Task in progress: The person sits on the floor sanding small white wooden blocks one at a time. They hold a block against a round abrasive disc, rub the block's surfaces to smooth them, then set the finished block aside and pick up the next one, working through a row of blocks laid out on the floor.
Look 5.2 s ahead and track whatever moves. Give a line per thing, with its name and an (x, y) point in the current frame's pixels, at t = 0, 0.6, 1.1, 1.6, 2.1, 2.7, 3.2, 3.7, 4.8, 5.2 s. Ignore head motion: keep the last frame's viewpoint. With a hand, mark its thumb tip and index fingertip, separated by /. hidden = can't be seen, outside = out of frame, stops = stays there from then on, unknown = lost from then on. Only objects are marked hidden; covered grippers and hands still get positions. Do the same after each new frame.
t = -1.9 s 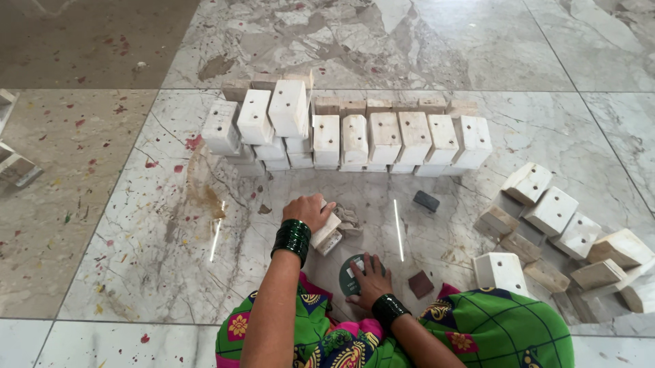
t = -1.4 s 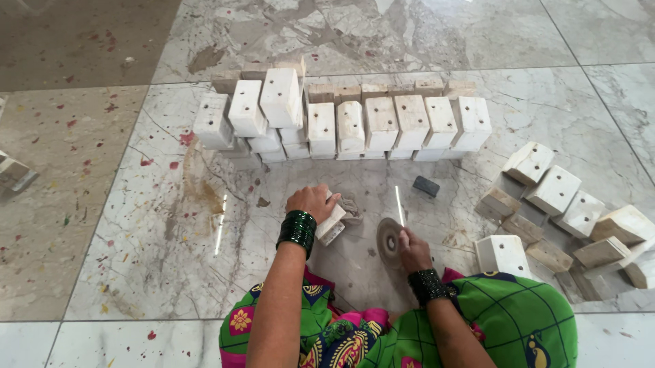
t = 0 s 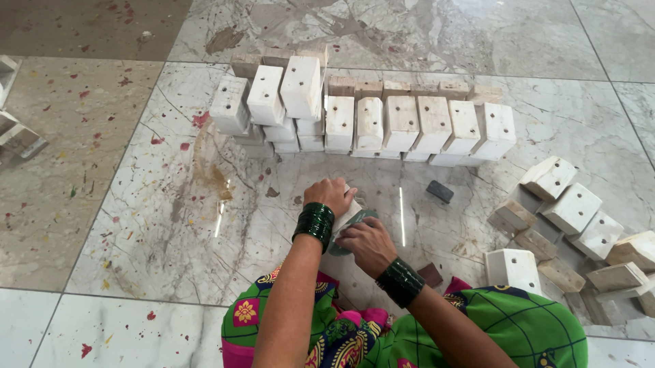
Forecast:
white wooden block assembly: (346, 215) (346, 211) (349, 211) (360, 214) (366, 217) (353, 212) (348, 215) (351, 214) (337, 238) (330, 226)
round green abrasive disc: (354, 231) (353, 229) (352, 237) (359, 236) (360, 238) (353, 243) (351, 244) (352, 243) (347, 251) (342, 238)
left hand: (354, 190)/(339, 190) (354, 188)/(339, 190) (358, 191)/(343, 192) (370, 195)/(355, 195) (375, 199)/(361, 196) (362, 196)/(348, 195) (355, 194)/(339, 196) (361, 195)/(346, 196) (349, 216)/(333, 218) (326, 224)/(321, 210)
right hand: (355, 244)/(338, 241) (356, 244)/(337, 239) (355, 251)/(337, 248) (362, 254)/(345, 250) (360, 255)/(350, 252) (361, 261)/(340, 251) (357, 263)/(337, 255) (356, 264)/(336, 254) (337, 280)/(329, 261) (333, 259)/(322, 253)

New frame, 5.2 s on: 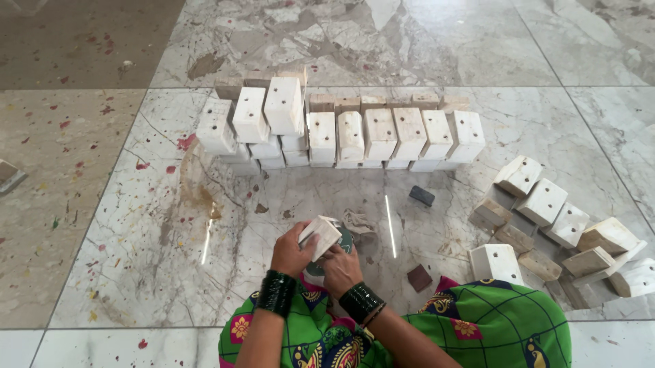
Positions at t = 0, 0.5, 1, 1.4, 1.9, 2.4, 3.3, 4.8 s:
white wooden block assembly: (320, 236) (337, 215) (353, 215) (360, 215) (363, 220) (363, 220) (365, 227) (365, 229)
round green abrasive disc: (334, 248) (347, 241) (356, 238) (365, 241) (364, 248) (367, 247) (371, 246) (368, 257)
left hand: (316, 235)/(310, 221) (322, 217)/(317, 210) (335, 217)/(333, 211) (346, 221)/(344, 211) (346, 221)/(343, 215) (346, 221)/(345, 216) (347, 226)/(346, 216) (362, 245)/(349, 214)
right hand: (327, 270)/(315, 264) (351, 253)/(337, 248) (363, 252)/(346, 247) (369, 255)/(349, 251) (371, 259)/(352, 256) (375, 258)/(354, 254) (380, 255)/(360, 246) (373, 273)/(356, 268)

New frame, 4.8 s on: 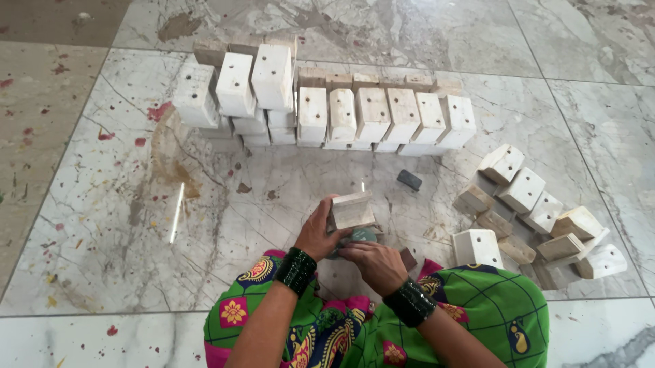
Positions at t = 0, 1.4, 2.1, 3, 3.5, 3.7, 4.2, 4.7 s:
white wooden block assembly: (352, 212) (334, 194) (337, 187) (336, 186) (338, 187) (336, 187) (338, 187) (328, 189)
round green abrasive disc: (354, 240) (351, 215) (352, 202) (353, 205) (350, 212) (347, 214) (348, 242) (345, 234)
left hand: (349, 228)/(337, 196) (334, 212)/(313, 184) (334, 203)/(316, 174) (333, 203)/(316, 172) (332, 203)/(315, 171) (334, 205)/(315, 173) (335, 206)/(316, 173) (336, 208)/(311, 184)
right hand: (358, 256)/(342, 250) (355, 231)/(340, 228) (362, 209)/(343, 209) (364, 215)/(348, 214) (349, 223)/(334, 221) (351, 229)/(334, 226) (368, 253)/(348, 247) (348, 260)/(337, 242)

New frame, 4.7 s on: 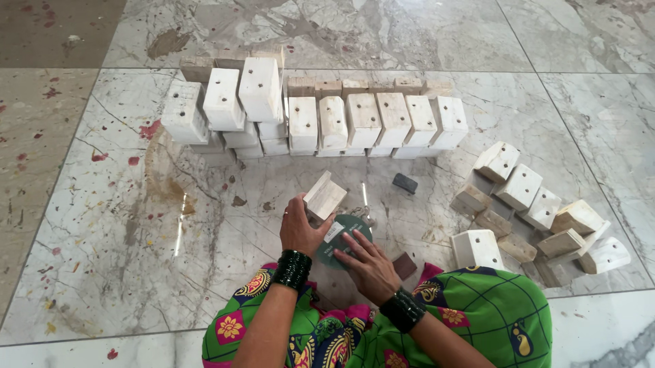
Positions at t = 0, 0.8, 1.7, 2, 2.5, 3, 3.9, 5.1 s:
white wooden block assembly: (324, 197) (327, 198) (327, 196) (327, 196) (326, 197) (327, 215) (310, 224) (366, 242)
round green abrasive disc: (344, 241) (349, 232) (341, 245) (340, 249) (354, 223) (371, 260) (362, 249) (376, 268)
left hand: (333, 215)/(306, 193) (334, 216)/(309, 196) (335, 216)/(308, 196) (334, 217)/(309, 197) (333, 217)/(307, 197) (336, 228)/(304, 195) (311, 236)/(288, 198) (332, 260)/(346, 232)
right hand: (349, 268)/(336, 250) (348, 268)/(339, 244) (346, 265)/(333, 244) (350, 264)/(334, 245) (357, 252)/(341, 234) (386, 257)/(380, 243) (383, 247)/(376, 235) (412, 238)/(375, 236)

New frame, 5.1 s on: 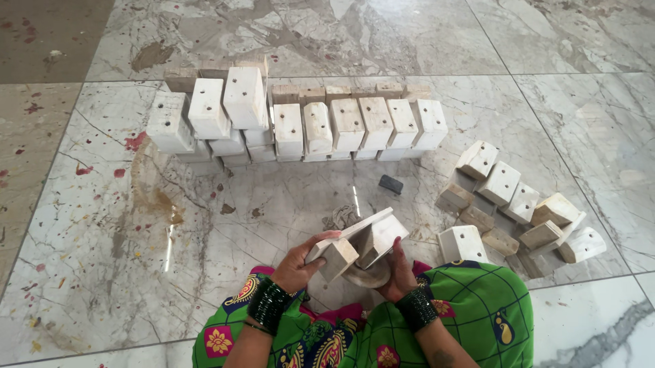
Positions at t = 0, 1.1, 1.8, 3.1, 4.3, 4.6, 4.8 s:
white wooden block assembly: (356, 243) (278, 221) (261, 219) (289, 220) (301, 230) stops
round green abrasive disc: (367, 269) (307, 231) (347, 256) stops
left hand: (323, 263)/(335, 234) (301, 233)/(257, 196) (272, 215)/(220, 206) (279, 221)/(239, 213) (293, 228)/(258, 213) (297, 254)/(274, 222) (299, 262)/(280, 231)
right hand: (401, 237)/(365, 238) (291, 246)/(289, 202) (350, 265)/(331, 253) (349, 277)/(335, 246) stops

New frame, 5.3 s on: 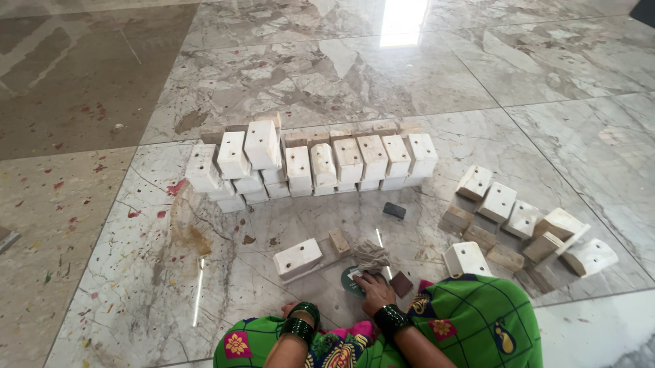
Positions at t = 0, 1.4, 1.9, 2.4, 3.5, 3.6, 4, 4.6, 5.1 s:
round green abrasive disc: (361, 280) hidden hidden (362, 255) (358, 286) (358, 278) (359, 275) (356, 274) (358, 286)
crumpled grey rag: (370, 257) (369, 248) (378, 254) (376, 235) stops
left hand: (323, 336)/(316, 307) (365, 357)/(362, 345) (376, 300)/(369, 295) (326, 279)/(310, 240) (309, 272)/(313, 253) stops
right hand: (365, 296)/(349, 269) (353, 279)/(363, 270) (397, 271)/(385, 264) (359, 270)/(346, 248) (367, 295)/(343, 277) (365, 290)/(342, 273) (366, 288)/(343, 270) (363, 287)/(341, 268) (365, 301)/(342, 278)

